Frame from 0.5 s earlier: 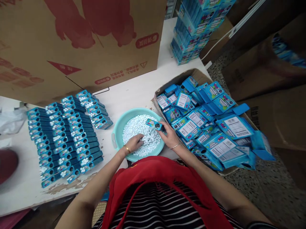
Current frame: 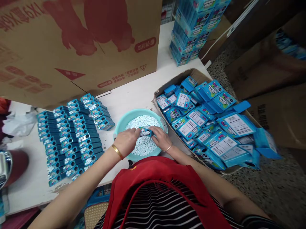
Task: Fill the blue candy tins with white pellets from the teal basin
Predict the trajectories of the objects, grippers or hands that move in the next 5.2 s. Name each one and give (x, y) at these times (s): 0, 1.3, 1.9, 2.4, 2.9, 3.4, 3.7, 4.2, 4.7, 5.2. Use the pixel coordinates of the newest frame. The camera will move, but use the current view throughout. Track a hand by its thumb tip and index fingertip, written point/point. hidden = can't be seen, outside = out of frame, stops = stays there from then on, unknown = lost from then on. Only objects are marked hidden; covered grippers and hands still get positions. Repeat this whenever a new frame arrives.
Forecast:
blue candy box: (145, 132) (148, 128) (147, 134) (129, 134) (104, 134) (106, 131) stops
blue candy box: (189, 128) (189, 128) (189, 128) (189, 128) (181, 128) (173, 129) (170, 138) (156, 138) (151, 132) (149, 134)
narrow metal scoop: (140, 132) (139, 136) (142, 133) (121, 135) (102, 131) (132, 130) (138, 127) (137, 130) (135, 135) (139, 137)
left hand: (136, 136)/(139, 134) (135, 141)/(139, 137) (137, 141)/(140, 133) (123, 141)/(121, 135) (103, 136)/(101, 133) (128, 134)/(130, 132) (133, 132)/(137, 129) (145, 145)/(148, 142) (130, 140)/(134, 135) (131, 142)/(136, 138)
right hand: (153, 136)/(147, 129) (156, 133)/(151, 126) (154, 137)/(149, 130) (178, 125)/(189, 119) (180, 128)/(189, 120) (180, 125)/(175, 122) (173, 131)/(175, 134) (164, 148)/(169, 132) (158, 136)/(152, 123) (155, 137)/(149, 125)

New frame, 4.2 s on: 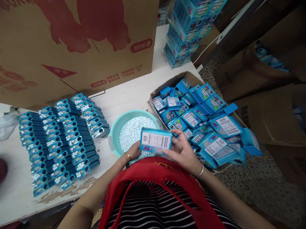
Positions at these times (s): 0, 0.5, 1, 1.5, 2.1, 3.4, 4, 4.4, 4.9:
blue candy box: (156, 141) (149, 134) (147, 136) (143, 137) (136, 139) (150, 132) (148, 137) (153, 132) (152, 128)
narrow metal scoop: (133, 132) (132, 137) (136, 139) (135, 138) (131, 139) (133, 141) (140, 138) (139, 141) (138, 144)
left hand: (141, 146)/(145, 143) (127, 143)/(131, 137) (128, 144)/(133, 140) (127, 142)/(130, 137) (139, 151)/(136, 136) (130, 146)/(133, 140) (133, 144)/(136, 143) (133, 141)/(137, 139) (134, 149)/(137, 143)
right hand: (164, 150)/(167, 133) (155, 138)/(149, 124) (152, 139)/(146, 126) (149, 140)/(144, 127) (141, 138)/(139, 133) (154, 136)/(152, 130) (153, 141)/(148, 134) (155, 136)/(155, 130) (154, 134)/(155, 127)

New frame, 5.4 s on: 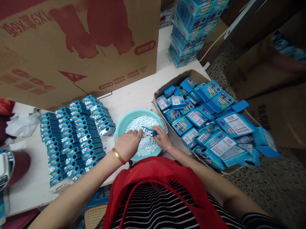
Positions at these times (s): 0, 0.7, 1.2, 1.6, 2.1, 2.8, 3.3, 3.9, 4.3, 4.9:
blue candy box: (149, 132) (153, 127) (153, 127) (148, 133) (151, 130) (148, 132) (140, 140) (105, 142) (105, 137) (105, 137)
blue candy box: (182, 125) (182, 125) (182, 125) (182, 125) (182, 125) (182, 125) (182, 125) (182, 125) (181, 114) (167, 134)
narrow metal scoop: (144, 133) (144, 138) (144, 141) (142, 133) (134, 133) (142, 134) (141, 137) (103, 136) (115, 132) (126, 136)
left hand: (135, 139)/(142, 135) (139, 137)/(143, 136) (140, 145)/(142, 140) (136, 138)/(142, 133) (130, 138)/(133, 136) (135, 139)/(139, 137) (137, 144)/(138, 136) (102, 144)/(101, 142) (111, 140)/(112, 135) (144, 146)/(149, 144)
right hand: (155, 136)/(150, 130) (157, 132)/(155, 126) (156, 131)/(155, 125) (153, 136)/(148, 130) (153, 135)/(154, 129) (152, 135)/(150, 130) (142, 143)/(140, 135) (180, 135)/(173, 124) (181, 120)/(185, 110) (168, 137)/(171, 130)

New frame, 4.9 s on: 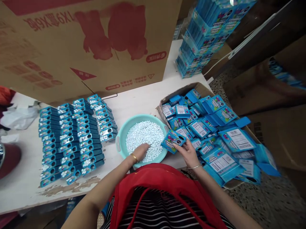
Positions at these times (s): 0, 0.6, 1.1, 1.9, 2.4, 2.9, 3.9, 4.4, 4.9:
blue candy box: (173, 141) (157, 141) (161, 142) (168, 132) (157, 137) (161, 134) (159, 135) (159, 135) (163, 129)
narrow metal scoop: (131, 139) (147, 145) (151, 141) (151, 141) (149, 140) (139, 126) (149, 140) (146, 129) (147, 136)
left hand: (146, 151)/(151, 149) (140, 149)/(144, 148) (141, 147)/(144, 145) (149, 145)/(150, 140) (143, 145)/(145, 142) (134, 132)/(137, 129) (143, 146)/(146, 142) (139, 135)/(141, 133) (146, 147)/(151, 145)
right hand: (174, 144)/(177, 138) (163, 145)/(159, 139) (165, 147)/(162, 140) (168, 139)/(171, 133) (163, 142)/(158, 136) (164, 140)/(162, 133) (163, 140)/(160, 134) (163, 141)/(159, 134) (162, 136)/(164, 130)

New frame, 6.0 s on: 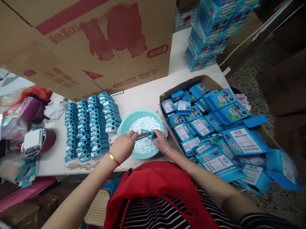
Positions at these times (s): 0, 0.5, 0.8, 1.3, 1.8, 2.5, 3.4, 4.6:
blue candy box: (148, 134) (134, 142) (114, 134) hidden hidden (114, 134) stops
blue candy box: (221, 99) (221, 99) (221, 99) (221, 99) (216, 94) (154, 159) (146, 134) (154, 133)
narrow metal scoop: (142, 135) (125, 141) (100, 134) hidden hidden hidden (140, 132) (114, 136)
left hand: (134, 141)/(139, 135) (122, 146)/(123, 141) (102, 137)/(102, 134) unknown
right hand: (153, 138)/(150, 133) (141, 145)/(141, 136) (163, 135)/(164, 132) (235, 116)/(238, 115) (207, 99)/(232, 89) (157, 164)/(154, 142) (153, 139)/(147, 132) (154, 137)/(157, 131)

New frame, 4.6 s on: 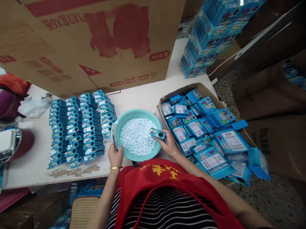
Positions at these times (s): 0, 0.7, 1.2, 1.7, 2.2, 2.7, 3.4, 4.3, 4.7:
blue candy box: (158, 134) (162, 133) (168, 125) (180, 115) (180, 123) (177, 122) (162, 126) (168, 119) (160, 125)
narrow metal scoop: (114, 138) (122, 145) (127, 141) (134, 137) (145, 125) (157, 129) hidden (157, 132) (159, 123)
teal basin of white pellets: (138, 134) (139, 136) (142, 133) (153, 129) stops
cardboard tray of blue boxes: (203, 130) (203, 130) (203, 130) (217, 122) (219, 118) stops
left hand: (124, 146)/(121, 147) (127, 148)/(122, 149) (133, 144)/(127, 146) (138, 141)/(132, 141) (142, 130)/(144, 130) (153, 133)/(154, 130) (156, 129)/(158, 129) (153, 135)/(155, 131) (155, 128)/(158, 127)
right hand: (157, 138)/(159, 132) (160, 137)/(164, 130) (167, 127)/(171, 121) (180, 116)/(185, 111) (179, 127)/(183, 122) (175, 127)/(178, 121) (168, 132)/(162, 125) (168, 123)/(169, 118) (166, 130)/(160, 123)

